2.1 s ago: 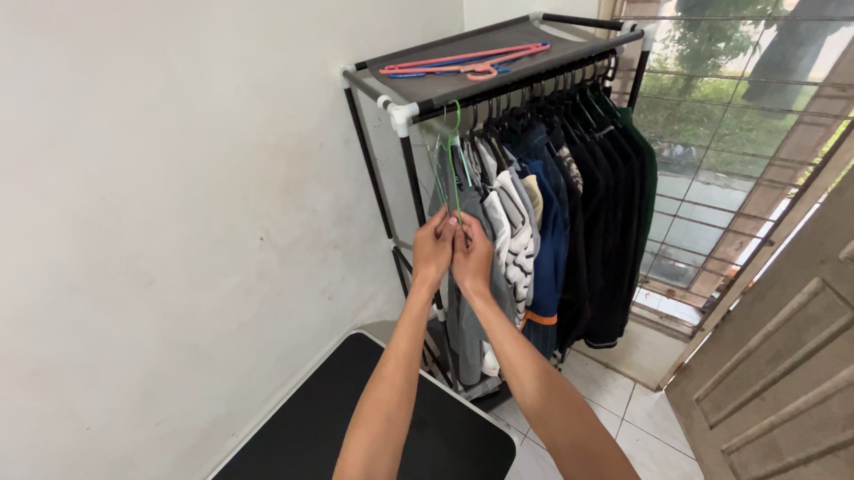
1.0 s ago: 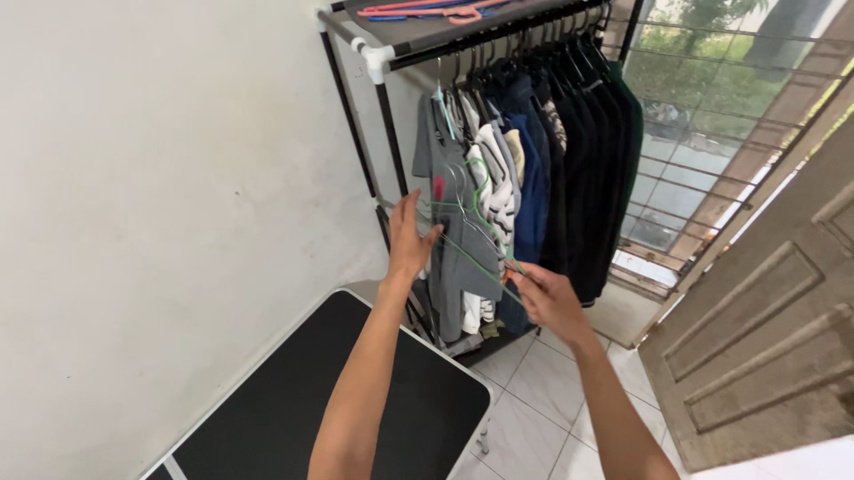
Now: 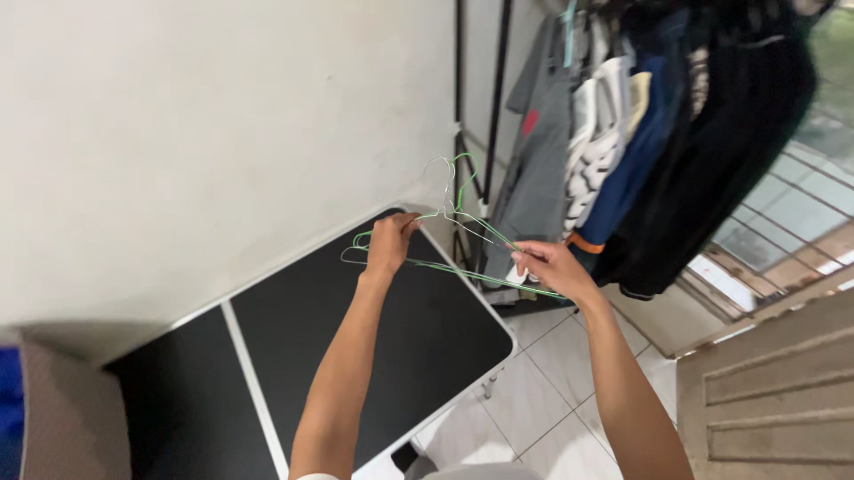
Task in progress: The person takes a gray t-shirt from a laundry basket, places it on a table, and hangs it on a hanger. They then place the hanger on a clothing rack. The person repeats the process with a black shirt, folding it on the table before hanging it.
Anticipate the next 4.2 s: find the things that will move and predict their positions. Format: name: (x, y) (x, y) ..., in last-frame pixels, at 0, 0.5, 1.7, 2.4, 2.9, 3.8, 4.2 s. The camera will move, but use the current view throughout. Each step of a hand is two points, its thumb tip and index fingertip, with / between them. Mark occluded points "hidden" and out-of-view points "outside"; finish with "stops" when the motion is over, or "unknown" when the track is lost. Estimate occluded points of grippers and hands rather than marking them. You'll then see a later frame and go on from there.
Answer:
bunch of green and white wire hangers: (451, 243) (366, 319) (225, 422) (204, 413) (182, 405) (161, 395) (75, 437)
left hand: (418, 222)/(419, 215) (329, 330)/(340, 293) (205, 452)/(206, 445) (213, 448)/(206, 444) (208, 448)/(209, 445) outside/(79, 462) outside
right hand: (517, 258)/(509, 248) (426, 301)/(424, 289) (261, 391)/(259, 371) (237, 443)/(244, 430) (222, 434)/(223, 412) (189, 435)/(191, 407) (76, 421)/(65, 400)

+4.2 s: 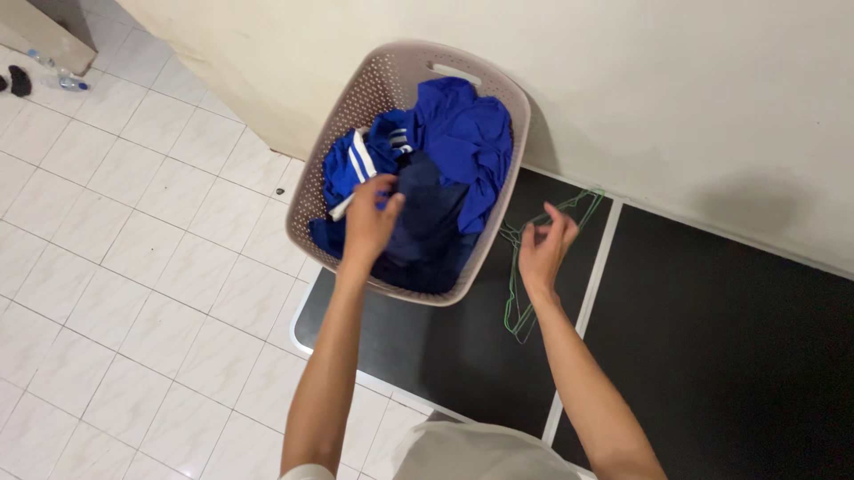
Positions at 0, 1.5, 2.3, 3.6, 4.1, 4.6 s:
blue shirt with white trim: (351, 173) (432, 195) (396, 186) (424, 205) (409, 242) (414, 258)
royal blue garment: (466, 140) (466, 140) (466, 140) (453, 119) (366, 150) (351, 201)
navy blue garment: (427, 220) (427, 220) (427, 220) (427, 220) (427, 220) (424, 175)
left hand: (403, 194)/(391, 173) (400, 184)/(377, 177) (367, 170)/(367, 143) (404, 231)/(398, 225) (397, 160)/(390, 137) (399, 216)/(392, 208)
right hand: (531, 227)/(548, 205) (489, 189)/(474, 180) (410, 216)/(416, 182) (438, 172)/(481, 119) (387, 237)/(370, 208) (428, 182)/(453, 134)

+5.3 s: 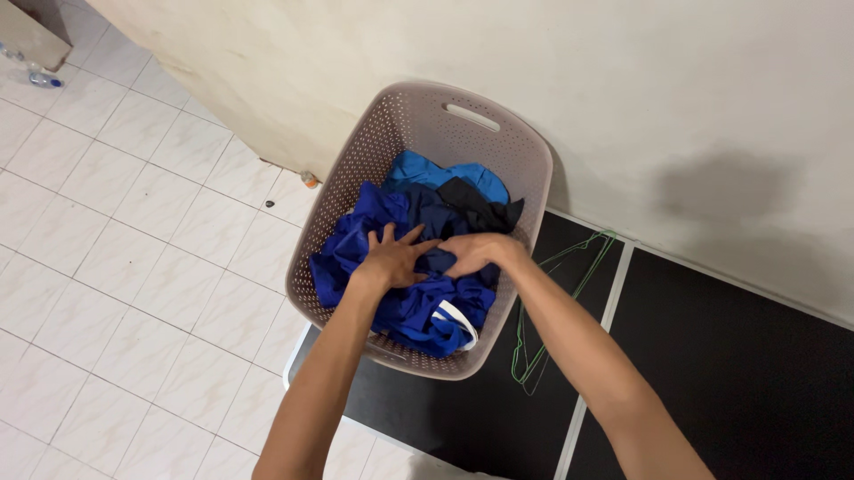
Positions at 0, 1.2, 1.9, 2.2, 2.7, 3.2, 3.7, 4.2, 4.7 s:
royal blue garment: (360, 251) (348, 277) stops
navy blue garment: (435, 229) (459, 237) (459, 237) (459, 237) (461, 247) (439, 239) (392, 209) stops
black shirt: (480, 205) (449, 190) (527, 193) (558, 223) (585, 232) (643, 238) (647, 212) (818, 269) outside
left hand: (424, 284)/(436, 242) (406, 245)/(418, 219) (399, 256)/(411, 241) (419, 225)/(412, 192) (444, 218)/(445, 188) (444, 170)/(465, 142) (489, 195)/(471, 133) (538, 225)/(566, 192) (664, 311)/(684, 290)
right hand: (444, 281)/(442, 254) (457, 182)/(466, 165) (545, 92)/(544, 91) (523, 142)/(536, 134) (578, 171)/(579, 166) (493, 210)/(539, 130) (574, 175)/(592, 151) (761, 241)/(774, 214) outside

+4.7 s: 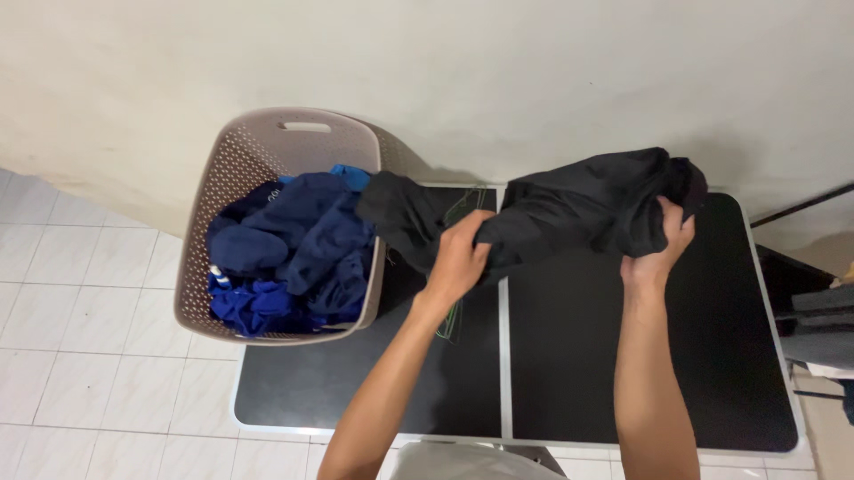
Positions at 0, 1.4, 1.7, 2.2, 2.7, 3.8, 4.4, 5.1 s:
black shirt: (534, 217) (584, 311) (573, 312) (576, 317) (571, 318) (618, 300) (622, 260) (583, 286)
left hand: (487, 238)/(491, 214) (482, 323)/(480, 316) (527, 360)/(512, 350) (548, 341)/(532, 312) (532, 320)/(511, 304) (568, 281)/(560, 284) (494, 286)/(490, 289) (549, 320)/(546, 318)
right hand: (665, 200)/(664, 190) (724, 293)/(729, 292) (660, 330)/(688, 314) (640, 329)/(664, 300) (637, 328)/(660, 298) (769, 246)/(763, 233) (787, 280)/(778, 270) (687, 308)/(693, 298)

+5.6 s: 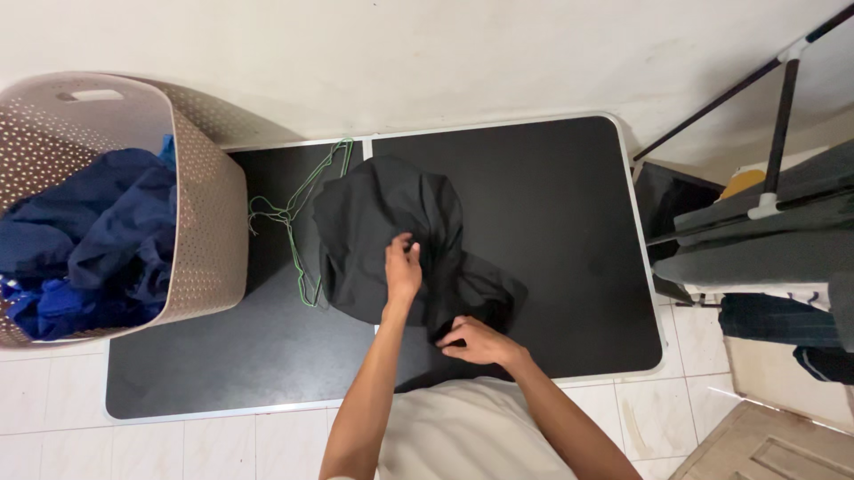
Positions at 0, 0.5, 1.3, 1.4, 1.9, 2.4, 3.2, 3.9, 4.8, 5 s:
black shirt: (414, 249) (413, 251) (413, 242) (411, 246) (410, 248) (409, 250) (407, 250) (447, 211) (451, 225) (454, 225)
left hand: (416, 242)/(406, 230) (388, 234)/(377, 228) (332, 304)/(329, 300) (332, 315)/(330, 303) (436, 259)/(424, 238) (409, 286)/(397, 277) (430, 259)/(422, 248) (328, 235)/(326, 223) (412, 269)/(406, 258) (425, 260)/(409, 246)
right hand: (447, 353)/(441, 343) (456, 276)/(475, 267) (547, 263)/(542, 240) (536, 282)/(532, 262) (488, 255)/(505, 241) (511, 239)/(516, 239) (465, 255)/(467, 224) (573, 196)/(578, 199) (466, 259)/(474, 245) (433, 302)/(417, 290)

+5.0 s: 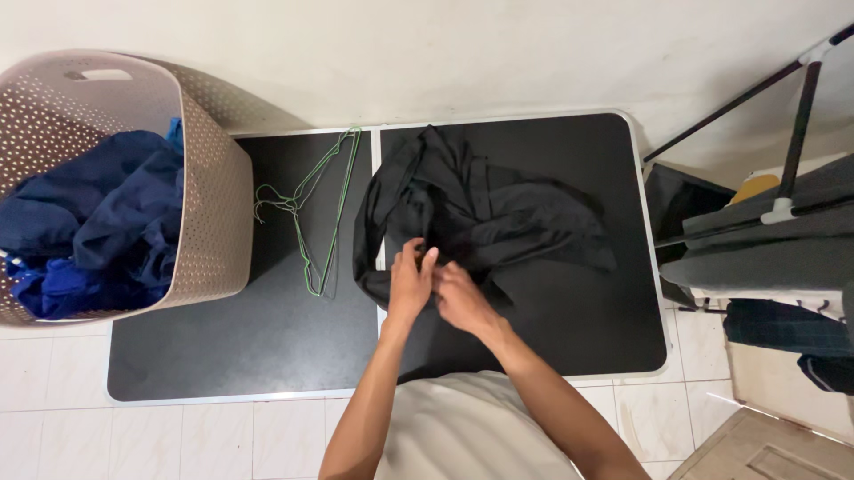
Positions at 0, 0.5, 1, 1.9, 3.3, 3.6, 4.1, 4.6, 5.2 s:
black shirt: (464, 220) (457, 219) (445, 227) (456, 225) stops
left hand: (434, 254)/(418, 240) (389, 280)/(383, 261) (343, 316)/(332, 301) (418, 251)/(414, 255) (432, 321)/(431, 311) (433, 280)/(432, 271) (429, 286)/(428, 275) (425, 264)/(426, 260) (406, 290)/(411, 284)
right hand: (440, 297)/(425, 285) (483, 253)/(491, 228) (539, 220)/(541, 225) (462, 303)/(461, 298) (449, 284)/(457, 282) (457, 287)/(464, 286) (482, 291)/(489, 290) (448, 284)/(448, 269) (463, 264)/(468, 261)

